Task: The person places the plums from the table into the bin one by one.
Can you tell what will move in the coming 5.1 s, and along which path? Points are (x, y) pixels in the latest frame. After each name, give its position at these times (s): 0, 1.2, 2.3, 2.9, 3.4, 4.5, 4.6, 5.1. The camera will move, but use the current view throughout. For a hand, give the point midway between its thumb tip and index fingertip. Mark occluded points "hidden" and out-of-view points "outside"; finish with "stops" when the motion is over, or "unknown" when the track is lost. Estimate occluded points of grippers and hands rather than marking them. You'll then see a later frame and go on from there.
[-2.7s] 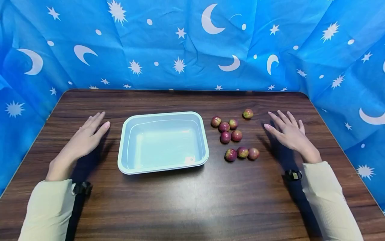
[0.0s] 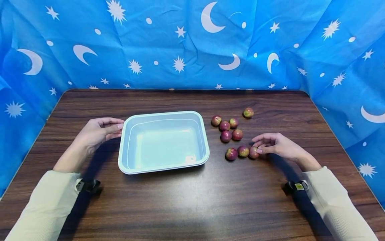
red-green plum: (254, 153) (252, 130) (219, 114) (198, 119) (186, 145) stops
right hand: (253, 146) (252, 124) (218, 107) (196, 111) (191, 116) (230, 105) (234, 105) (248, 102)

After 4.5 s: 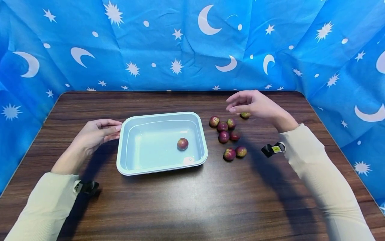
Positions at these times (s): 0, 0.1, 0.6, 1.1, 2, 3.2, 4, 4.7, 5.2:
red-green plum: (245, 115) (245, 115) (245, 115) (245, 115) (245, 115) (245, 115) (237, 108) (227, 109) (218, 111)
right hand: (227, 105) (231, 105) (245, 103) (250, 103) (247, 110) (246, 110) (237, 104) (227, 105) (218, 106)

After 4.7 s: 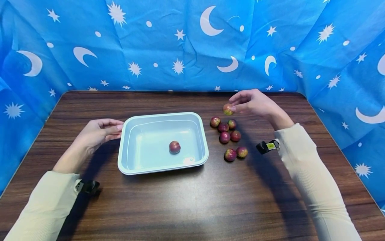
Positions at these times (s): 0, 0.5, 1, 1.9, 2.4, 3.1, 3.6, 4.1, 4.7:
red-green plum: (229, 109) (220, 111) (207, 117) (144, 164) stops
right hand: (229, 105) (220, 107) (206, 112) (194, 125) (202, 121) (228, 119) (238, 126) (242, 136) (242, 146)

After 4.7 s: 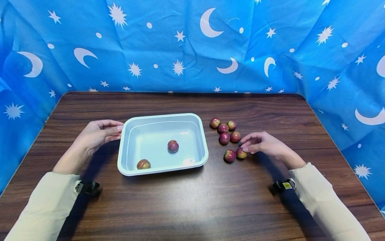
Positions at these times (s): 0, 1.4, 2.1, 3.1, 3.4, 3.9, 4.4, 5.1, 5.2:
red-green plum: (241, 154) (242, 154) (243, 152) (244, 142) (243, 139) (237, 131) (230, 123) (218, 118) (217, 117)
right hand: (242, 146) (242, 148) (244, 146) (244, 135) (242, 132) (237, 124) (229, 116) (217, 111) (215, 110)

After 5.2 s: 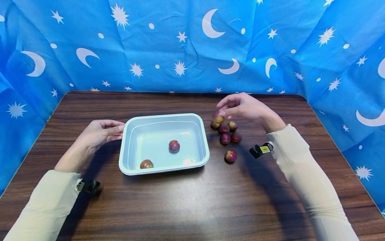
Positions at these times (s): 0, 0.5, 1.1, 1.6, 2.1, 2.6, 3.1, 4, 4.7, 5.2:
red-green plum: (219, 117) (209, 117) (197, 124) (189, 132) stops
right hand: (217, 111) (206, 110) (194, 117) (191, 121) (197, 119) (205, 117) (217, 118) (233, 135) (232, 147) (230, 150)

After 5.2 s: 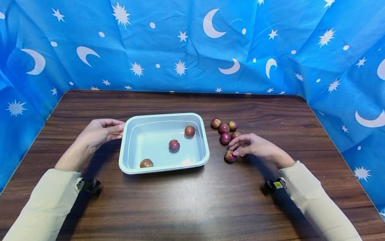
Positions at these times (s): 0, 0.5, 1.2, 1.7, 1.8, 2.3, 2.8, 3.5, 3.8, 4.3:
red-green plum: (230, 157) (230, 157) (230, 157) (231, 157) (231, 157) (231, 157) (233, 152) (233, 138) (232, 134) (227, 126)
right hand: (230, 150) (230, 151) (229, 152) (229, 153) (229, 154) (230, 153) (231, 147) (232, 133) (231, 129) (227, 120)

